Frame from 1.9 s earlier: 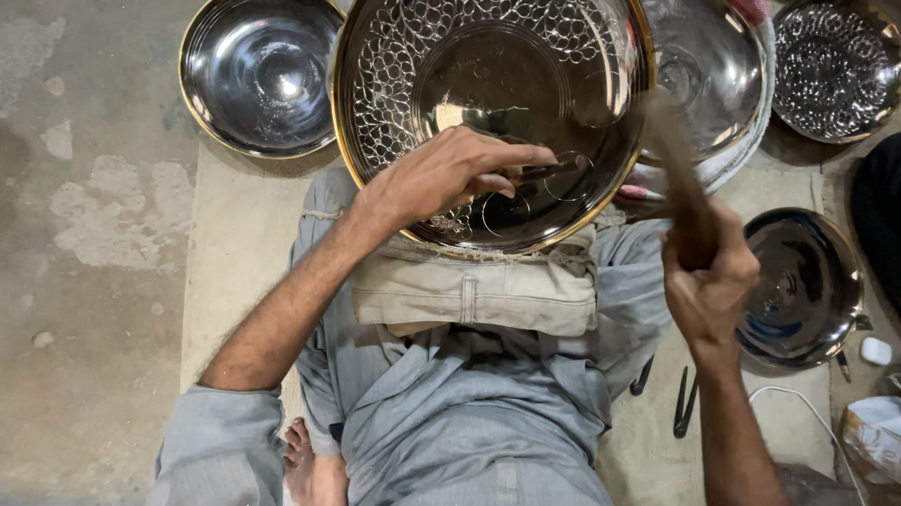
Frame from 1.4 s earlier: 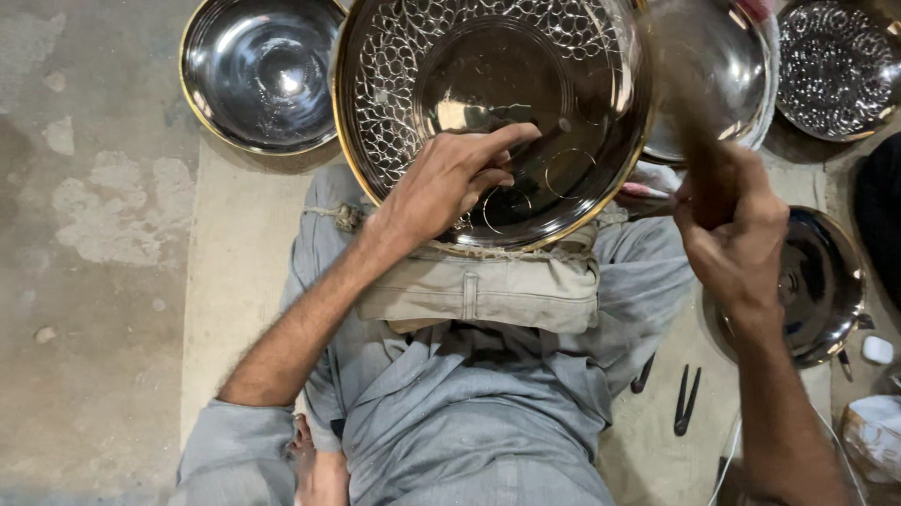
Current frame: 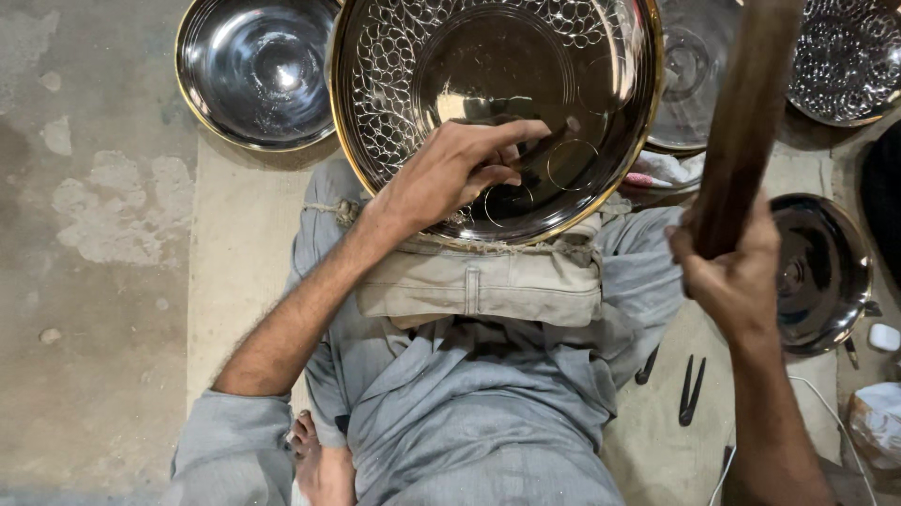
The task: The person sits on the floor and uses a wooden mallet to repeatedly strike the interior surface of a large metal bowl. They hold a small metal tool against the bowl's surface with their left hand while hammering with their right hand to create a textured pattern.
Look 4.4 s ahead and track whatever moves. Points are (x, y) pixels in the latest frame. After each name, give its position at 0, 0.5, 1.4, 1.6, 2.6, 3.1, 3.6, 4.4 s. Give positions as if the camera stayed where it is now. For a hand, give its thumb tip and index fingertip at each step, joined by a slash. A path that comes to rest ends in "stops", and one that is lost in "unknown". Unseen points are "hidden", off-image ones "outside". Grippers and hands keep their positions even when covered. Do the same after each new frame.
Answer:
wooden mallet: (746, 119) (745, 153) (655, 251) (668, 256) (730, 165) (723, 124) (589, 78) (663, 96)
small metal chisel: (542, 148) (555, 163) (549, 212) (549, 193) (547, 172) (520, 146) (484, 136) (513, 138)
left hand: (519, 179)/(548, 121) (519, 188)/(560, 141) (519, 196)/(565, 191) (524, 193)/(572, 172) (497, 170)/(547, 150) (495, 179)/(516, 126) (487, 169)/(479, 115) (507, 170)/(514, 118)
right hand: (675, 236)/(704, 194) (654, 240)/(680, 215) (644, 228)/(664, 227) (641, 229)/(658, 222) (648, 235)/(671, 208) (654, 205)/(704, 153) (671, 117)/(658, 38) (688, 185)/(705, 92)

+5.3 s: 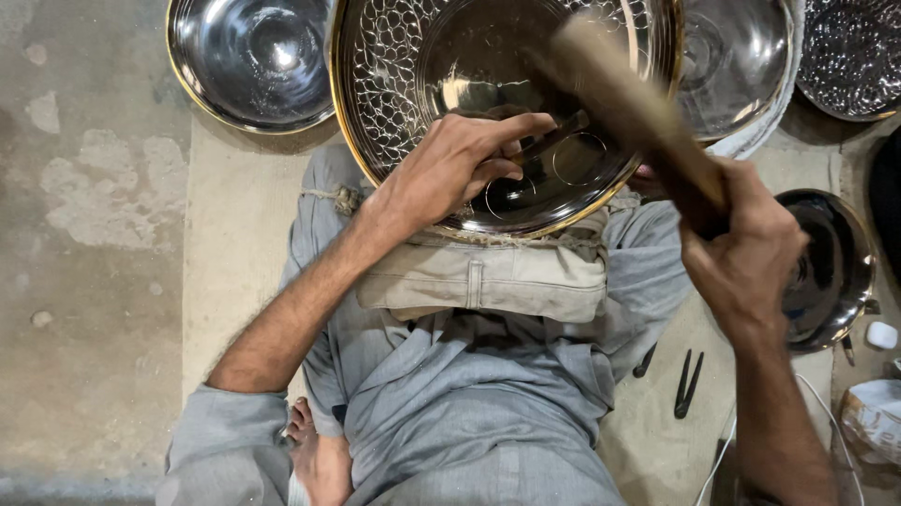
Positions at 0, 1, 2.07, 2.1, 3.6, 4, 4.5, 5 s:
wooden mallet: (648, 124) (642, 148) (647, 214) (680, 251) (607, 100) (614, 59) (569, 51) (563, 63)
small metal chisel: (549, 139) (549, 149) (551, 199) (554, 202) (497, 128) (490, 125) (452, 132) (448, 131)
left hand: (518, 173)/(552, 115) (514, 180)/(551, 124) (498, 173)/(564, 176) (503, 175)/(561, 180) (494, 167)/(503, 109) (481, 165)/(482, 106) (478, 161)/(461, 107) (478, 168)/(455, 120)
right hand: (678, 204)/(708, 166) (663, 222)/(684, 195) (642, 235)/(660, 229) (644, 233)/(659, 233) (699, 166)/(699, 85) (675, 124)/(654, 45) (654, 107)/(614, 32) (646, 123)/(614, 36)

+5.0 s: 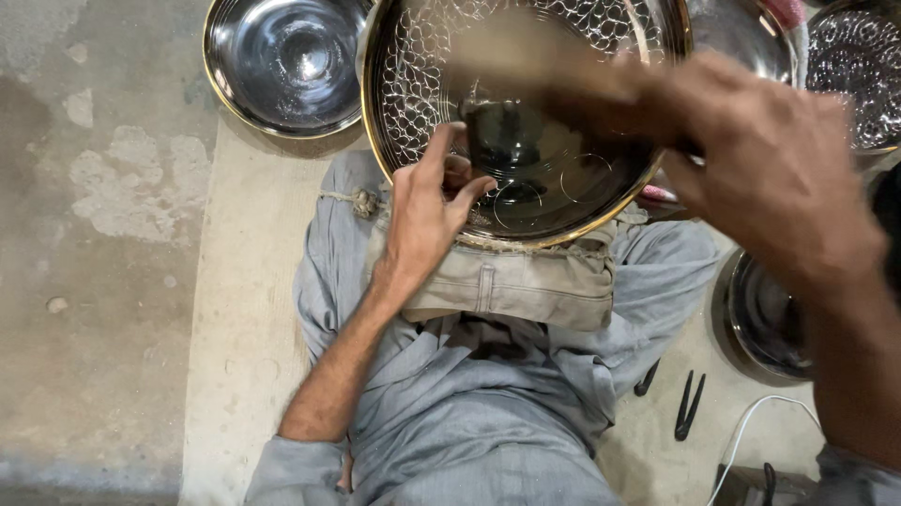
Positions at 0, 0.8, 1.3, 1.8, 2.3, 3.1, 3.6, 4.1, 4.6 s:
wooden mallet: (577, 84) (622, 136) (621, 143) (623, 160) (630, 194) (678, 269) (722, 188) (715, 126) (617, 82)
small metal chisel: (463, 143) (539, 157) (538, 159) (548, 167) (551, 180) (555, 222) (546, 182) (516, 151) (485, 144)
left hand: (490, 181)/(470, 134) (521, 192)/(543, 136) (518, 191)/(542, 133) (515, 193)/(555, 145) (519, 204)/(567, 157) (520, 209)/(563, 199) (488, 195)/(545, 159) (495, 189)/(509, 131) (486, 182)/(480, 124)
right hand: (654, 145)/(627, 62) (704, 208)/(710, 136) (687, 215)/(702, 137) (675, 237)/(705, 160) (658, 262)/(688, 209) (653, 265)/(667, 249) (666, 248)/(700, 208) (675, 201)/(719, 138) (670, 151)/(667, 63)

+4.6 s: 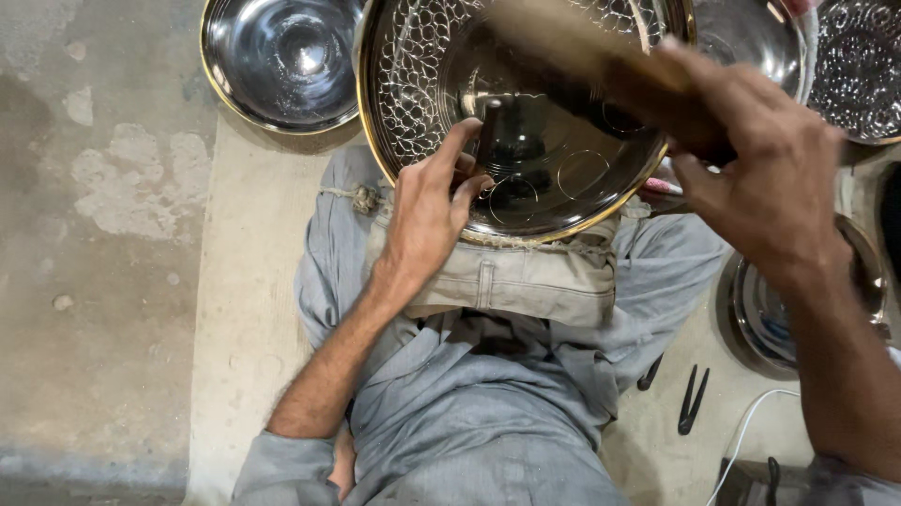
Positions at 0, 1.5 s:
wooden mallet: (619, 73) (643, 121)
small metal chisel: (486, 138) (524, 142)
left hand: (487, 176)/(480, 118) (507, 177)/(524, 126)
right hand: (673, 144)/(670, 54) (719, 204)/(722, 136)

